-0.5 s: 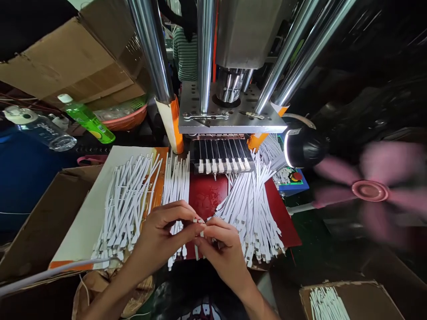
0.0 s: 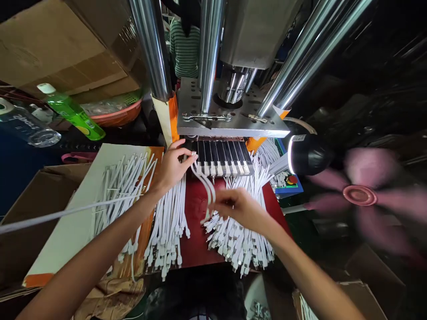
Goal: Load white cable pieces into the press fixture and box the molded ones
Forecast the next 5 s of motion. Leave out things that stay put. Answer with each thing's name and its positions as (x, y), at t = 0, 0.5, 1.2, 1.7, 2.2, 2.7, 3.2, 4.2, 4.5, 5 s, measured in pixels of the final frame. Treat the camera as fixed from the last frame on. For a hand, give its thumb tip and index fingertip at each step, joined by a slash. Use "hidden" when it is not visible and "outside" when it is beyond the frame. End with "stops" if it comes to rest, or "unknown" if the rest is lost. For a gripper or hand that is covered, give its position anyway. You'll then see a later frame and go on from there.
pair of white flat cables: (208, 187) (203, 157) (204, 149) (202, 157) (201, 152) stops
pair of white flat cables: hidden hidden hidden hidden hidden (200, 235) (209, 248) (217, 242) (204, 228) (221, 152)
left hand: (196, 155)/(193, 157) (195, 175)/(204, 167) (208, 172)/(207, 156) (202, 140)/(202, 143) (170, 207)/(165, 215) (193, 225)/(191, 242) (210, 276)/(207, 282) (212, 226)/(217, 231) (207, 195)/(208, 201) (202, 143)/(203, 140)
right hand: (203, 208)/(214, 217) (198, 139)/(207, 148) (217, 160)/(207, 152) (210, 138)/(197, 137) (248, 208)/(250, 217) (204, 254)/(206, 269) (205, 241)/(199, 251) (209, 232)/(206, 246) (196, 240)/(201, 252) (218, 155)/(228, 164)

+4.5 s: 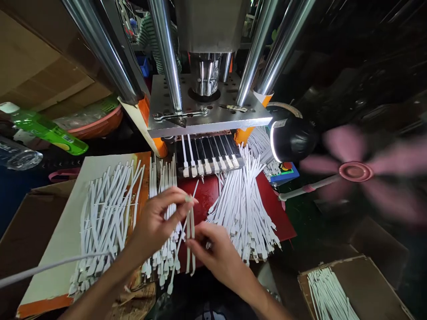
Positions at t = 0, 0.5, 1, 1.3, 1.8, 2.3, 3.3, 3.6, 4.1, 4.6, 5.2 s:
pair of white flat cables: (190, 234) (205, 151) (202, 154) (196, 150) (203, 152) (201, 150) stops
pair of white flat cables: hidden hidden hidden hidden hidden hidden (211, 244) (213, 240) (209, 240) (204, 243) (214, 168)
left hand: (189, 199)/(193, 204) (185, 143)/(186, 140) (200, 173)/(202, 162) (206, 175)/(208, 161) (202, 149)/(200, 145) (196, 154)/(196, 157) (215, 256)/(217, 269) (212, 262)/(211, 266) (207, 224)/(210, 232) (201, 224)/(204, 231) (203, 149)/(203, 158)
right hand: (185, 246)/(192, 258) (198, 154)/(212, 161) (197, 141)/(203, 146) (202, 138)/(205, 145) (207, 143)/(200, 143) unknown

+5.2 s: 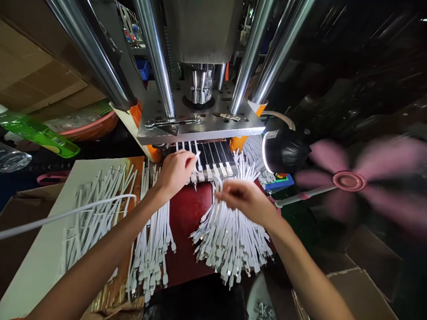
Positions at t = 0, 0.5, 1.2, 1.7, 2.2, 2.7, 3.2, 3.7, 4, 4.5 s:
pair of white flat cables: (206, 176) (211, 156) (209, 150) (209, 158) stops
pair of white flat cables: hidden hidden hidden hidden hidden (208, 265) (213, 270) (215, 257) (200, 252) (225, 153)
left hand: (196, 156)/(196, 164) (205, 179)/(213, 171) (216, 169)/(213, 153) (208, 145)/(206, 148) (161, 214)/(158, 221) (205, 251)/(206, 267) (211, 292)/(216, 279) (222, 259)/(225, 269) (207, 193)/(205, 201) (211, 152)/(210, 144)
right hand: (213, 193)/(227, 205) (202, 142)/(212, 150) (220, 157)/(212, 147) (216, 139)/(209, 129) (243, 217)/(243, 225) (216, 275)/(222, 287) (208, 264)/(209, 280) (210, 268)/(208, 283) (201, 276)/(209, 289) (221, 153)/(228, 161)

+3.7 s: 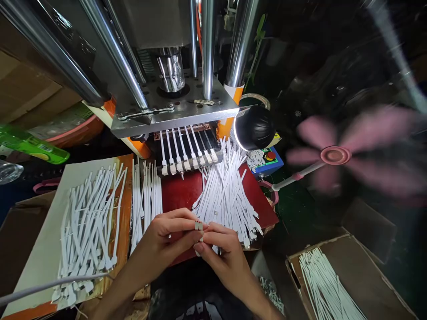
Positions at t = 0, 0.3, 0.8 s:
pair of white flat cables: (199, 231) (185, 229) (208, 139)
left hand: (203, 231)/(206, 240) (188, 176)/(187, 185) (193, 140)/(193, 133)
right hand: (195, 241)/(194, 255) (188, 250)/(196, 260) (202, 140)/(212, 147)

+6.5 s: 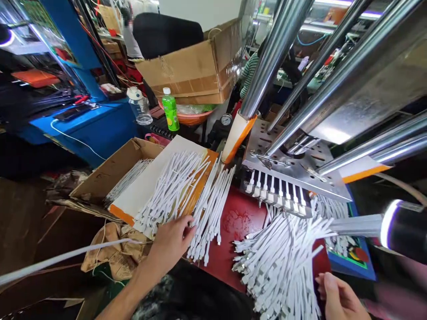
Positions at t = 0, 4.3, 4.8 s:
left hand: (193, 225)/(194, 223) (197, 231)/(198, 223) (196, 234)/(197, 227)

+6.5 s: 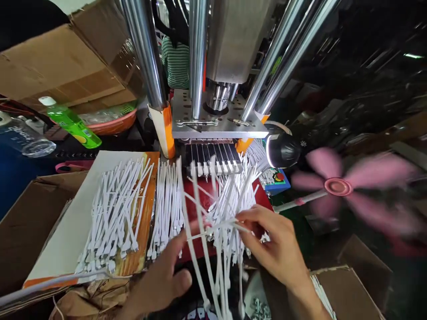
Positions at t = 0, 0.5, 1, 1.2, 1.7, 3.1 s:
bunch of molded white cables: (215, 244) (225, 243) (223, 274) (192, 261) (111, 208) (111, 208)
white plastic runner scrap: (230, 224) (352, 217) hidden hidden hidden hidden
left hand: (191, 269)/(201, 228) (230, 261)/(231, 290) outside (178, 304)/(187, 310) (97, 251)/(87, 233) (201, 237)/(206, 242)
right hand: (240, 220)/(237, 221) (334, 220)/(332, 220) (264, 286)/(231, 268) (197, 247)/(184, 245) (150, 199)/(157, 199) (203, 283)/(199, 283)

